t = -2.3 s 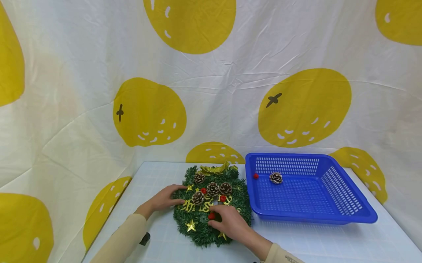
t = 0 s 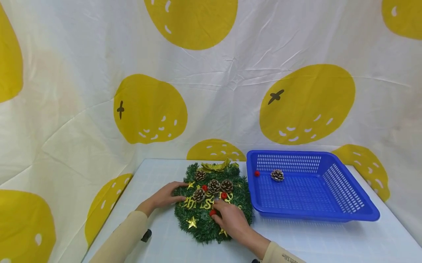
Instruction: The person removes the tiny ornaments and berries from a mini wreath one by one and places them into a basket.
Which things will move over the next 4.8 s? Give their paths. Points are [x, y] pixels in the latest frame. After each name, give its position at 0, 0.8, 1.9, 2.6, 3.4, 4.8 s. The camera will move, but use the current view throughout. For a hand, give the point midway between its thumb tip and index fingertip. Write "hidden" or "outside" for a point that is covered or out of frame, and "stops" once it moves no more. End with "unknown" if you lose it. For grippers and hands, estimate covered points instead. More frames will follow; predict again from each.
small red berry ball: [213, 213] [213, 211] [221, 193] [226, 171] [257, 148] hidden
right hand: [211, 214] [211, 214] [218, 194] [225, 172] [256, 149] [277, 159]

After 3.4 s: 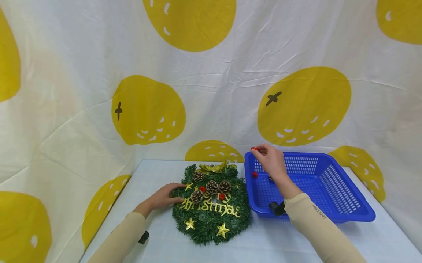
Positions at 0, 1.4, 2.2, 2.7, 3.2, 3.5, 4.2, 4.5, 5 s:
small red berry ball: [255, 149] hidden [256, 186] stops
right hand: [254, 151] [275, 160] [276, 161] [271, 155] [261, 152] [252, 152] [231, 166] [225, 172] [217, 178]

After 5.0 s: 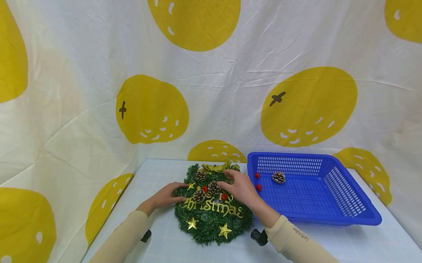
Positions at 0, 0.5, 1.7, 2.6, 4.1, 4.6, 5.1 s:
white-tipped pine cone: [214, 188] [214, 188] [215, 187] [214, 187] [219, 172] [226, 164] [238, 159]
right hand: [220, 178] [216, 182] [213, 185] [212, 186] [218, 169] [224, 162] [237, 156]

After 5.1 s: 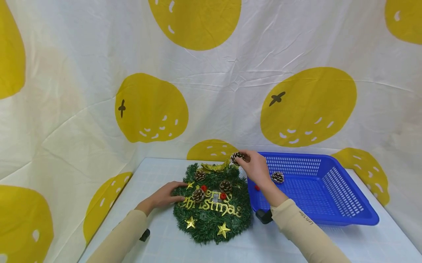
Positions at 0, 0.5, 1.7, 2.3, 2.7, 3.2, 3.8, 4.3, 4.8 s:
white-tipped pine cone: [237, 159] [247, 155] [266, 159] [276, 167] [275, 170] [271, 190] stops
right hand: [236, 156] [247, 152] [270, 155] [279, 163] [280, 164] [280, 163] [275, 160] [268, 159] [257, 159]

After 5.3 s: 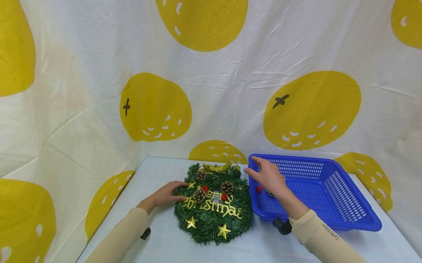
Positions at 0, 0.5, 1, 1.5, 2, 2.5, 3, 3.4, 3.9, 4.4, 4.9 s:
right hand: [248, 164] [237, 169] [228, 173] [225, 175] [223, 178] [222, 181] [222, 184] stops

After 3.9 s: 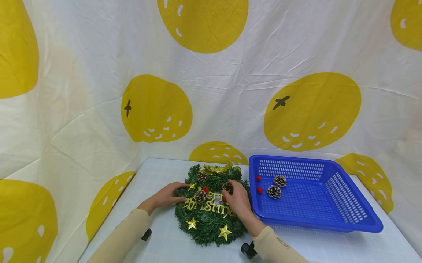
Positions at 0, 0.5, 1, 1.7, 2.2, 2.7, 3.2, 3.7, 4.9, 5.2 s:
brown pine cone: [228, 188] [228, 188] [228, 189] [227, 188] [228, 187] [226, 185] [226, 178] [230, 172] [253, 161] [261, 159]
right hand: [225, 187] [226, 187] [225, 186] [225, 187] [225, 184] [222, 182] [222, 175] [225, 169] [252, 157] [259, 156]

